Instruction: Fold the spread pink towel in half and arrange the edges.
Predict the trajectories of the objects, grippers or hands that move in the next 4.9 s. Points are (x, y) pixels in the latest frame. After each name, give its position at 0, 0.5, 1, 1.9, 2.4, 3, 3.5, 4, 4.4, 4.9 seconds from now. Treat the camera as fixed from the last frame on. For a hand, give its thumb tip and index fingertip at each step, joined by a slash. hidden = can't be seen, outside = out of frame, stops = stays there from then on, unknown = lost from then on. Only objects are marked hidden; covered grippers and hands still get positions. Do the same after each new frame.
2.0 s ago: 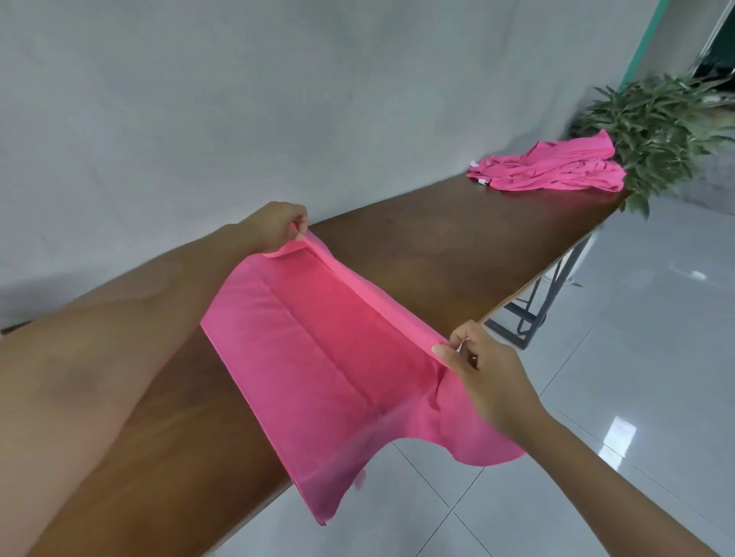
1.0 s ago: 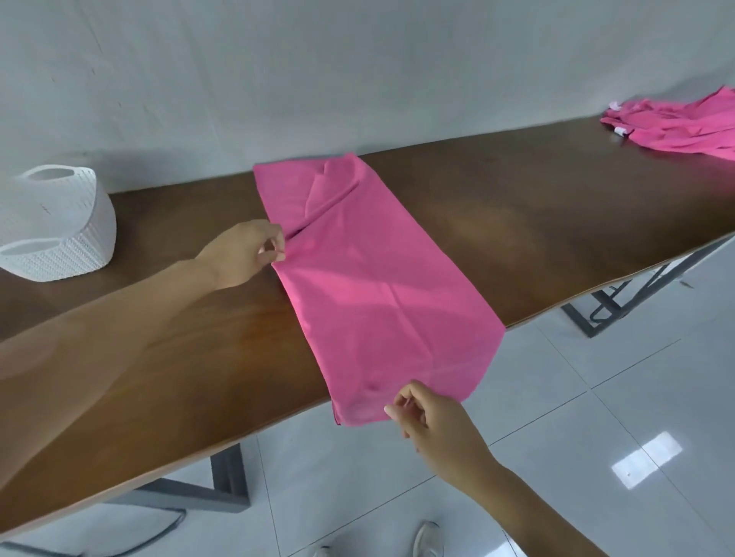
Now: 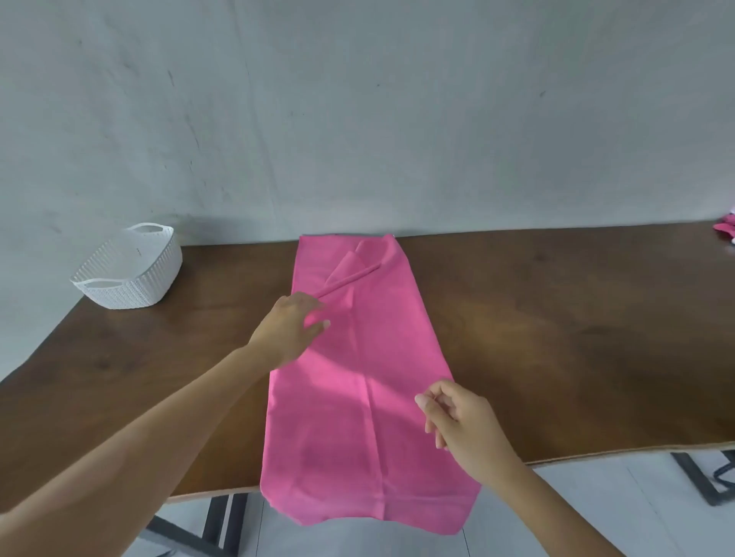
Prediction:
pink towel: (362, 373) (364, 343) (354, 310) (349, 301) (350, 303) (350, 301) (349, 291) (356, 320) (362, 353) (397, 423)
left hand: (323, 325)/(320, 312) (357, 271)/(354, 273) (350, 258)/(347, 262) (307, 234)/(307, 237) (306, 249)/(298, 257) (309, 247)/(294, 245) (299, 226)/(295, 234) (298, 249)/(297, 252) (311, 299)/(311, 300) (345, 417)/(342, 421)
right hand: (420, 397)/(428, 416) (418, 311)/(423, 325) (397, 260)/(398, 264) (393, 253)/(395, 250) (390, 239)/(393, 240) (397, 243)/(395, 240) (411, 226)/(416, 230) (438, 250)/(437, 255) (461, 293)/(468, 284) (523, 380)/(518, 369)

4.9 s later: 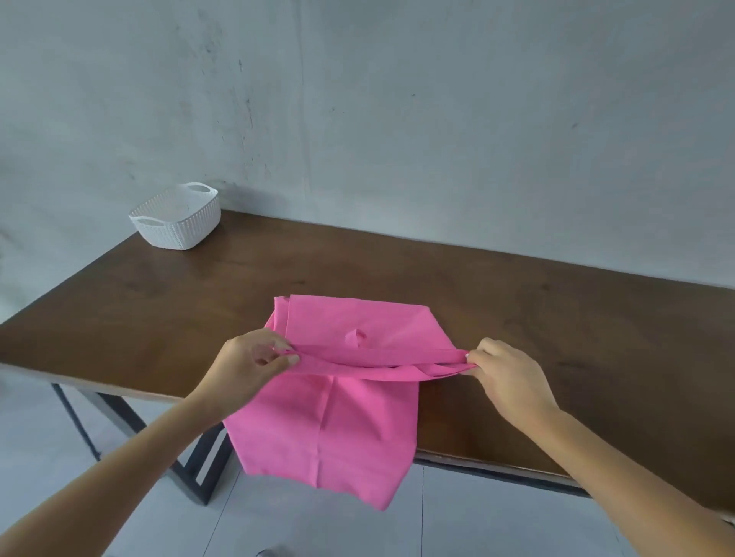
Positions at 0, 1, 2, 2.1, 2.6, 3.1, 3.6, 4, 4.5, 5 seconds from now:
pink towel: (345, 385) outside outside outside outside outside (370, 535) (404, 466) (403, 432) (410, 380)
left hand: (295, 360)/(291, 362) (96, 489)/(87, 498) outside outside outside (183, 434)/(170, 437) (284, 409)/(279, 406) (317, 377)/(317, 377) (328, 350)/(334, 351) (352, 298)/(357, 297)
right hand: (475, 382)/(472, 371) outside outside outside outside (449, 511)/(457, 529) (510, 463)/(508, 475) (519, 411)/(510, 416) (502, 381)/(494, 387) (492, 325)/(487, 328)

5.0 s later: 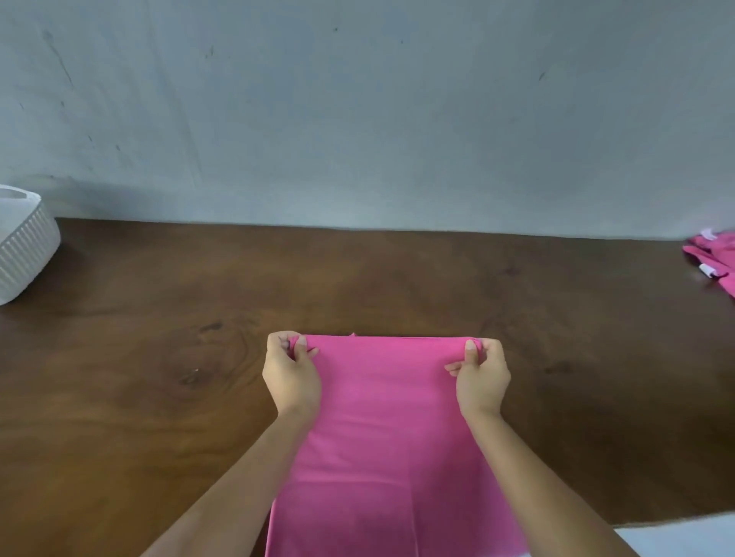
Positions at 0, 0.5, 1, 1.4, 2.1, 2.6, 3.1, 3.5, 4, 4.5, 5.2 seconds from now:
pink towel: (396, 454) (397, 366) (395, 304) (395, 305) (402, 347) (411, 367) (411, 373) (417, 378) (431, 421) (407, 449) (343, 427)
left hand: (294, 342)/(301, 341) (309, 273)/(314, 273) (323, 214)/(325, 220) (333, 214)/(332, 224) (366, 231)/(360, 236) (442, 295)/(447, 287) (469, 305)/(474, 306) (455, 291)/(462, 302) (433, 277)/(447, 284) (409, 266)/(408, 268) (308, 325)/(322, 322)
right hand: (476, 345)/(471, 350) (459, 274)/(454, 274) (442, 233)/(440, 231) (432, 225)/(440, 220) (471, 316)/(469, 313) (513, 413)/(511, 407) (552, 486)/(563, 496) (562, 497)/(579, 538) (576, 540)/outside outside outside

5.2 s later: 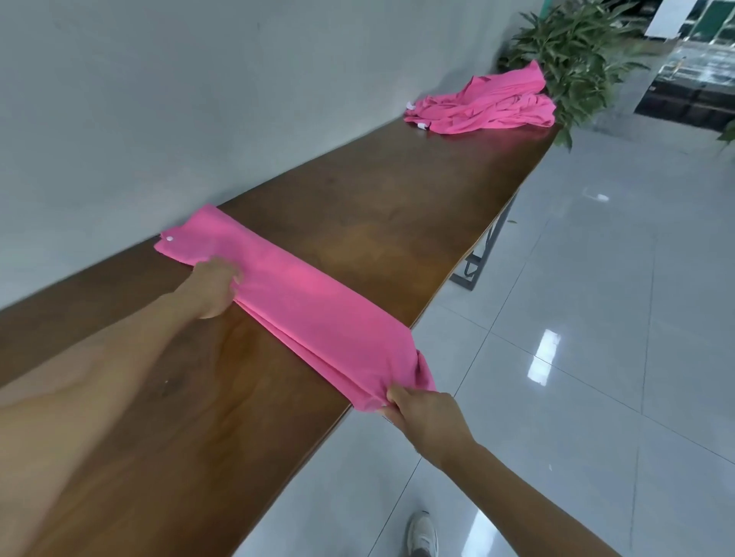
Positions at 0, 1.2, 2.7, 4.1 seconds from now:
pink towel: (310, 310) (328, 320) (326, 312) (266, 291)
left hand: (228, 287)/(235, 281) (375, 330)/(356, 304) (352, 318)/(351, 306) (174, 213)/(173, 226)
right hand: (387, 404)/(403, 405) (425, 350)/(410, 369) (395, 296)/(394, 302) (271, 217)/(266, 214)

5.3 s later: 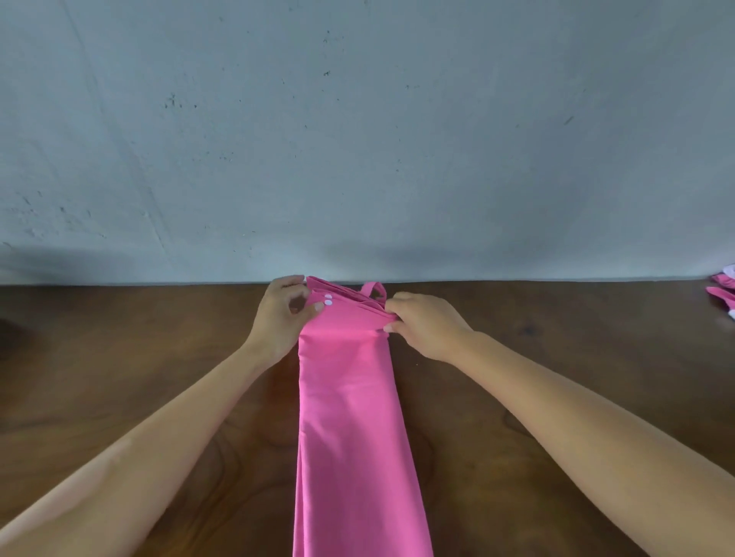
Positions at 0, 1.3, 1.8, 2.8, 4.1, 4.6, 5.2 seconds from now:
pink towel: (354, 419) outside outside hidden hidden hidden outside
left hand: (322, 307)/(317, 308) outside outside unknown
right hand: (384, 324)/(399, 326) outside outside unknown

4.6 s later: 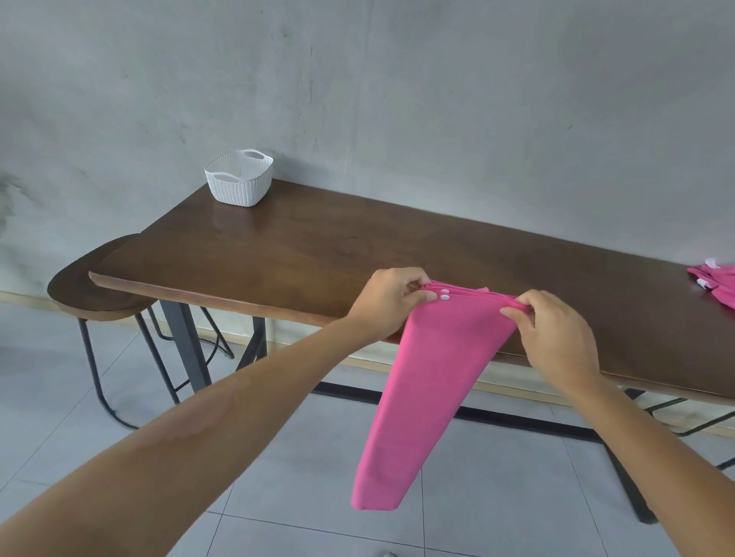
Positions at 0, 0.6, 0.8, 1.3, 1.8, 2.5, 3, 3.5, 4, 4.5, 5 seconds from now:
pink towel: (423, 385) (449, 350) (458, 335) (452, 340) (445, 325) (435, 274) (434, 262) (438, 276) (438, 281) (446, 281) (464, 278)
left hand: (436, 294)/(425, 300) (435, 290)/(437, 276) (430, 280)/(434, 283) (426, 287)/(428, 288) (424, 258)/(424, 259) (420, 220)/(424, 219) (420, 207)/(423, 205) (439, 210)/(439, 214) (459, 252)/(468, 249) (453, 276)/(473, 269) (470, 261)/(481, 254)
right hand: (504, 307)/(516, 316) (500, 300)/(500, 300) (501, 290)/(499, 294) (482, 297)/(477, 300) (470, 270)/(469, 270) (457, 227)/(460, 224) (452, 213)/(457, 210) (462, 237)/(464, 234) (464, 276)/(468, 272) (465, 295)/(477, 303) (506, 297)/(517, 317)

